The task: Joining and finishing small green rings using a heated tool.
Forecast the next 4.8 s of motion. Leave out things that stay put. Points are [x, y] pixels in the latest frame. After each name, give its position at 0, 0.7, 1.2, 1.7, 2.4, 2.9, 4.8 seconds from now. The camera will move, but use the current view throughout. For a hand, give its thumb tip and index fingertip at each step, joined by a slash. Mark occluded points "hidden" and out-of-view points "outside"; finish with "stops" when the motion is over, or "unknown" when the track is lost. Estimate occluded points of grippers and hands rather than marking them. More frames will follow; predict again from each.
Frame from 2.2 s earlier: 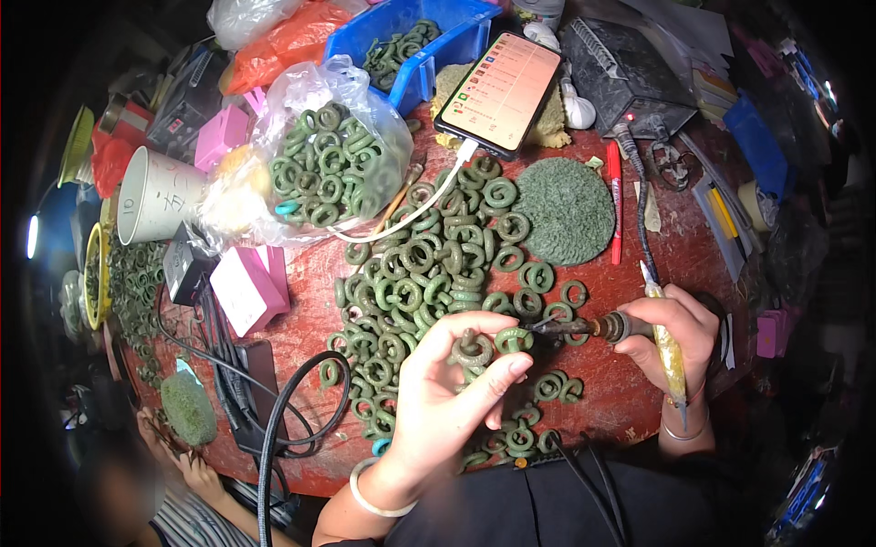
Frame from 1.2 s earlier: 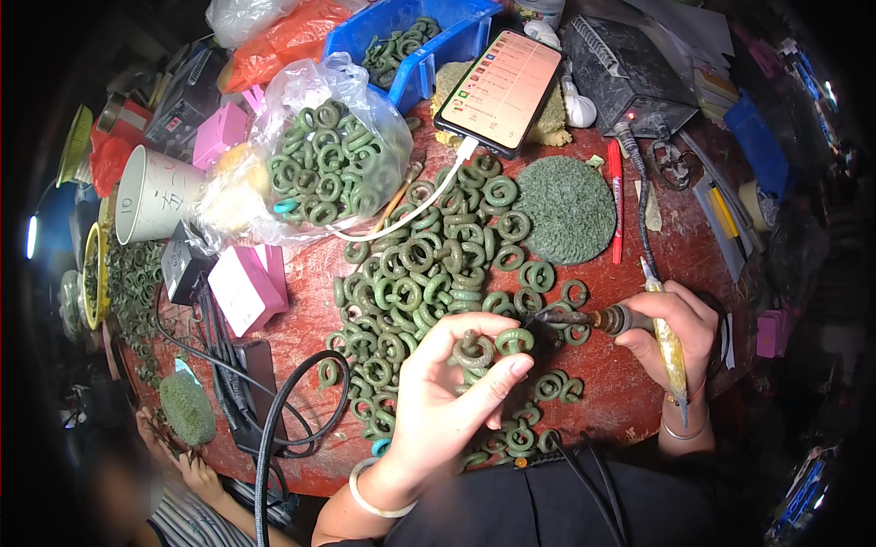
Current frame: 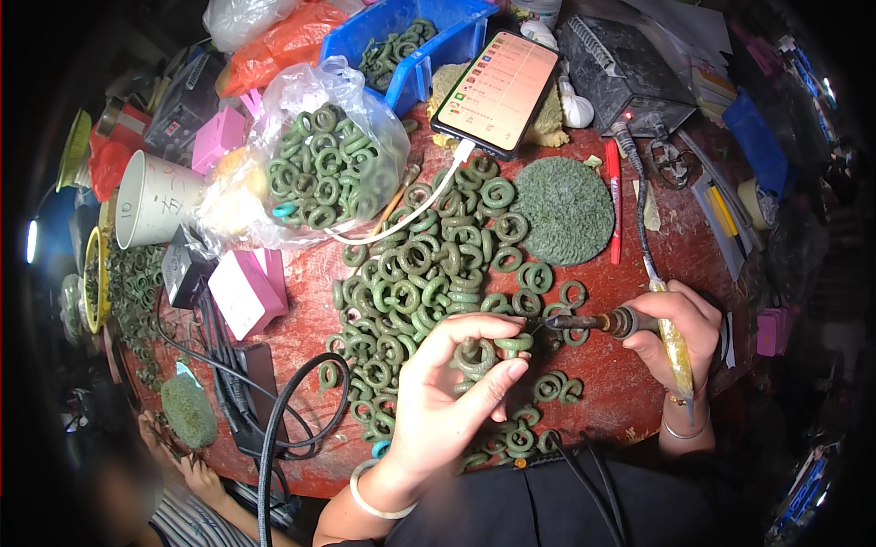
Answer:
soldering iron: [621, 321] [614, 330] [626, 327] [625, 327] [617, 328] [613, 327] [707, 233]
yellow-wrapped carving tool: [673, 342] [666, 345] [677, 342] [675, 343] [670, 345] [667, 347] [626, 357]
right hand: [611, 346]/[637, 305] [604, 352]/[631, 313] [612, 350]/[637, 311] [616, 357]/[639, 308] [612, 354]/[639, 307] [602, 348]/[631, 309] [580, 375]/[589, 346]

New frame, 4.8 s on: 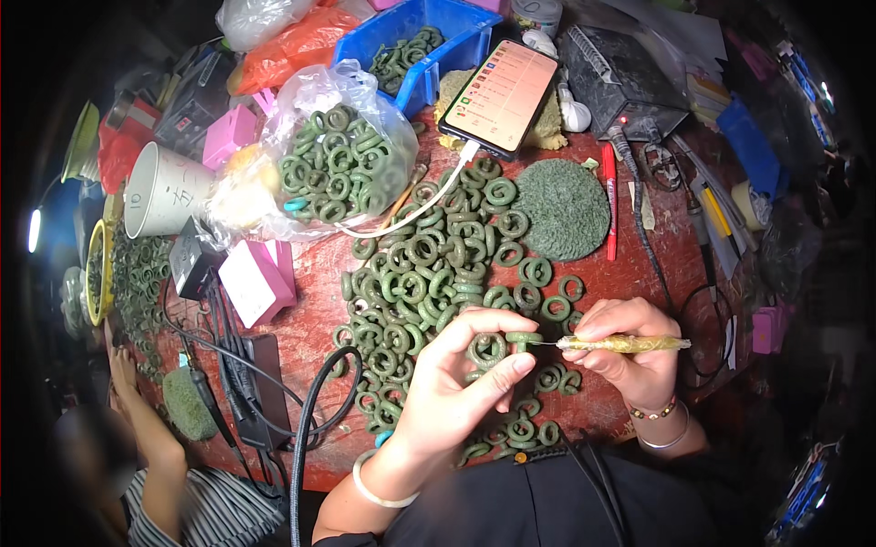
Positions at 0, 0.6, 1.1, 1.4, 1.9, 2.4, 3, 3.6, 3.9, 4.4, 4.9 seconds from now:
yellow-wrapped carving tool: [623, 345] [628, 333] [615, 375] [615, 380] [634, 367] [627, 361] [628, 369] [639, 345] stops
bunch of green rings: [487, 350] [489, 358] [475, 373] [480, 380] [477, 377] [478, 371] [482, 372] stops
left hand: [527, 361]/[523, 323] [533, 372]/[531, 336] [523, 362]/[509, 355] [513, 360]/[505, 353] [535, 369]/[518, 357] [537, 369]/[520, 349] [538, 369]/[524, 343] [535, 367]/[537, 331] [538, 371]/[543, 334] stops
right hand: [579, 363]/[587, 334] [590, 346]/[591, 322] [562, 387]/[572, 350] [555, 390]/[571, 354] [583, 364]/[598, 334] [574, 359]/[585, 329] [579, 383]/[586, 346] [586, 357]/[593, 328] stops

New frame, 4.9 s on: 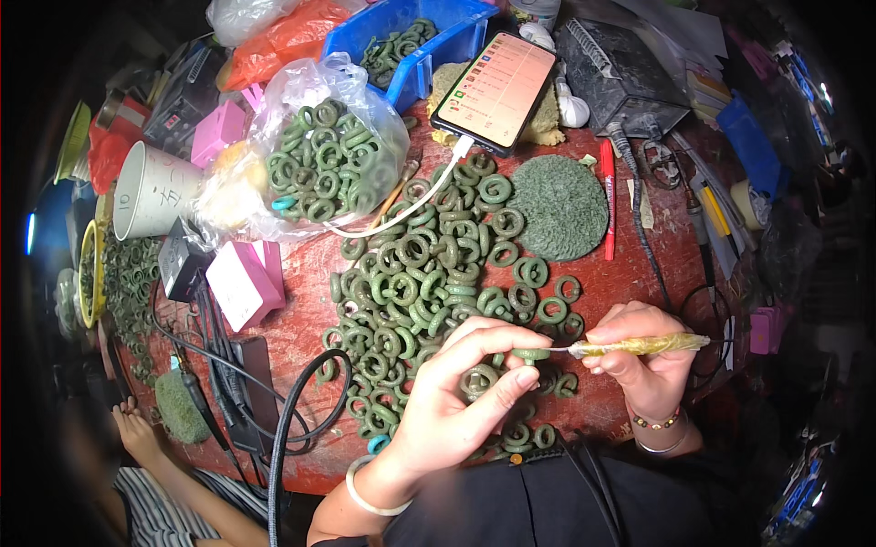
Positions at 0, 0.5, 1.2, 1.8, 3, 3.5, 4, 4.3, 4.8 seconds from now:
yellow-wrapped carving tool: [639, 346] [634, 369] [637, 353] [637, 351] [632, 361] [635, 350] [632, 378] [659, 328] [609, 353]
bunch of green rings: [479, 382] [477, 376] [477, 377] [478, 378] [476, 375] [479, 376] [474, 373] [490, 372] [468, 366]
left hand: [534, 378]/[537, 342] [531, 369]/[537, 338] [529, 371]/[534, 337] [532, 374]/[540, 337] [527, 365]/[530, 333] [528, 366]/[531, 335] [523, 365]/[535, 334] [500, 351]/[530, 327] [507, 357]/[514, 327]
right hand: [588, 359]/[591, 330] [583, 381]/[589, 347] [581, 365]/[592, 334] [582, 367]/[592, 335] [577, 373]/[588, 339] [578, 362]/[591, 330] [572, 384]/[586, 346] [607, 307]/[607, 278] [561, 348]/[567, 324]

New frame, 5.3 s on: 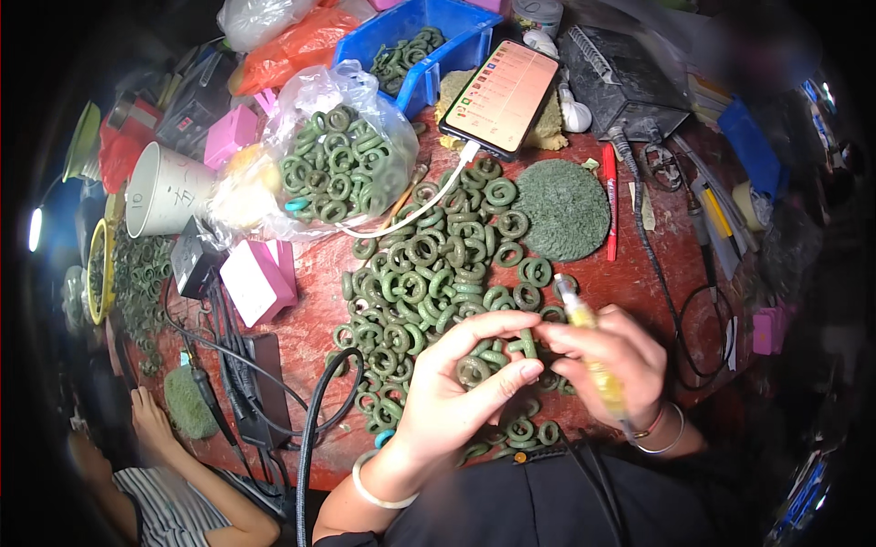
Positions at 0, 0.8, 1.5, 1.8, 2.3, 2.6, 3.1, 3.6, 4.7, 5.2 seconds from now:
yellow-wrapped carving tool: [598, 358] [628, 385] [623, 385] [624, 390] [581, 350] [610, 341] [607, 351] [601, 361] [597, 363] [619, 339]
bunch of green rings: [475, 369] [477, 370] [473, 380] [477, 381] [463, 362] [486, 366] [489, 365] [496, 374] [489, 369] [493, 366]
left hand: [536, 371]/[533, 316] [525, 366]/[536, 319] [523, 365]/[520, 323] [524, 364]/[523, 323] [498, 361]/[500, 351] [538, 374]/[533, 330] [534, 374]/[530, 348] [541, 384]/[543, 331] [535, 377]/[529, 324] [532, 380]/[535, 325]
right hand: [549, 361]/[558, 326] [569, 398]/[571, 363] [556, 388]/[567, 356] [556, 388]/[564, 357] [556, 337]/[556, 321] [566, 345]/[571, 327] [561, 369]/[568, 337] [554, 367]/[568, 343] [551, 360]/[566, 341] [561, 360]/[576, 329]

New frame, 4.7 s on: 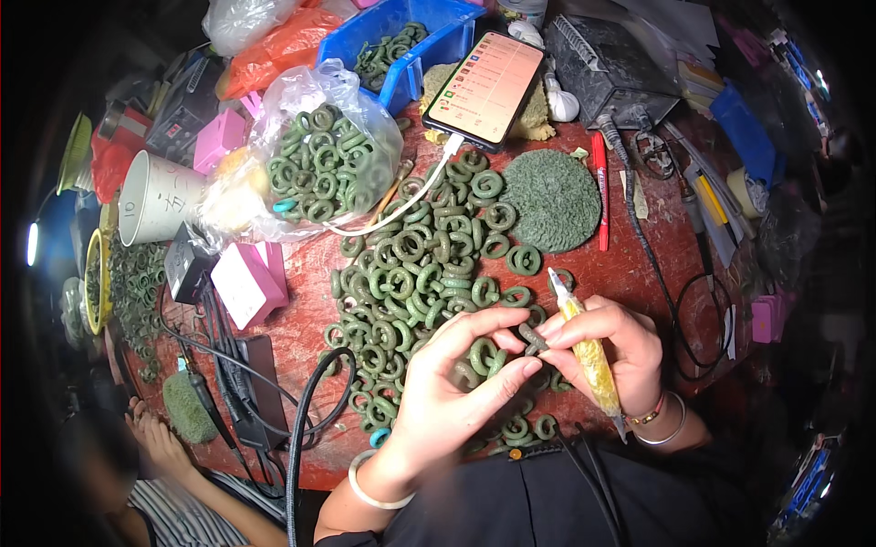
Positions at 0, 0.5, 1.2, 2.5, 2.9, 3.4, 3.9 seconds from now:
yellow-wrapped carving tool: [590, 354] [612, 330] [561, 354] [600, 344] [615, 347] [599, 359] [589, 364]
bunch of green rings: [480, 364] [484, 360] [455, 359] [486, 366] [488, 361] [498, 366] [512, 385]
small green ring: hidden hidden hidden [549, 326] [551, 344] [538, 352] [538, 360]
left hand: [528, 371]/[519, 317] [524, 373]/[525, 317] [474, 358]/[488, 331] [492, 364]/[502, 338] [529, 377]/[521, 334] [519, 358]/[529, 321] [506, 350]/[540, 337]
right hand: [543, 352]/[557, 333] [553, 352]/[567, 321] [549, 333]/[548, 322] [550, 348]/[568, 321] [558, 360]/[585, 322] [548, 371]/[570, 341] [540, 373]/[560, 345]

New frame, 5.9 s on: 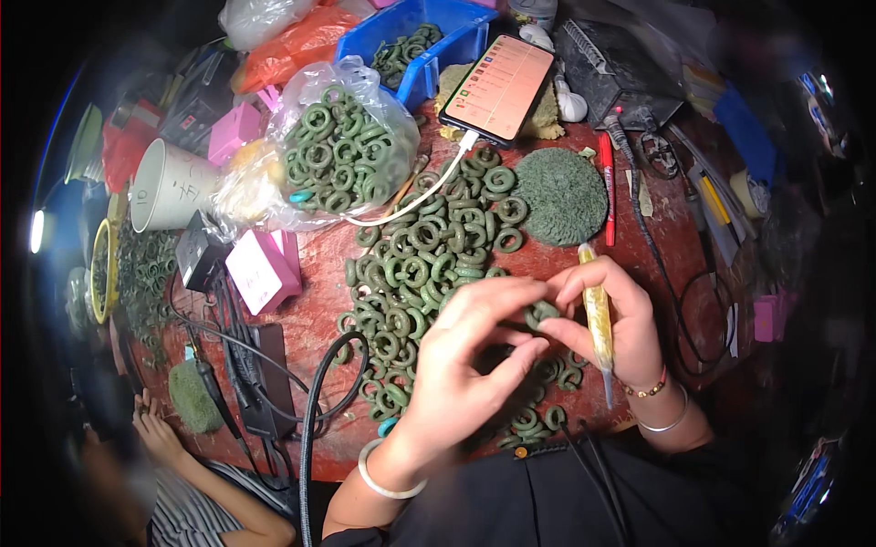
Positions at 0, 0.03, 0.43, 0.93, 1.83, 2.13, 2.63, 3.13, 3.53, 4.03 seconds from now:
soldering iron: [701, 215] [701, 215] [701, 215] [701, 215] [701, 215] [701, 215] [701, 215] [701, 215] [700, 209] [643, 230]
yellow-wrapped carving tool: [597, 317] [598, 321] [610, 318] [618, 335] [639, 347] [622, 362] [596, 314] [640, 321] [707, 239] [674, 286]
small green ring: [543, 316] [543, 321] [531, 313] [542, 323] [509, 318] [507, 333] [480, 327] [486, 327] [482, 328] [470, 323]
small green ring with stub: hidden hidden hidden hidden [568, 331] [551, 338] [529, 323] [527, 324] [519, 321] [508, 311]
left hand: [531, 343]/[535, 297] [538, 351]/[549, 299] [524, 335]/[524, 298] [520, 326]/[535, 309] [487, 314]/[517, 288] [532, 351]/[538, 310] [530, 356]/[522, 298] [535, 350]/[530, 302] [521, 346]/[512, 300] [516, 338]/[498, 284]
right hand: [544, 322]/[563, 295] [544, 331]/[563, 301] [552, 339]/[572, 301] [559, 332]/[586, 316] [575, 345]/[617, 328] [561, 357]/[582, 351] [576, 305]/[588, 282] [592, 295]/[605, 272] [696, 218]/[708, 210] [644, 251]/[659, 235]

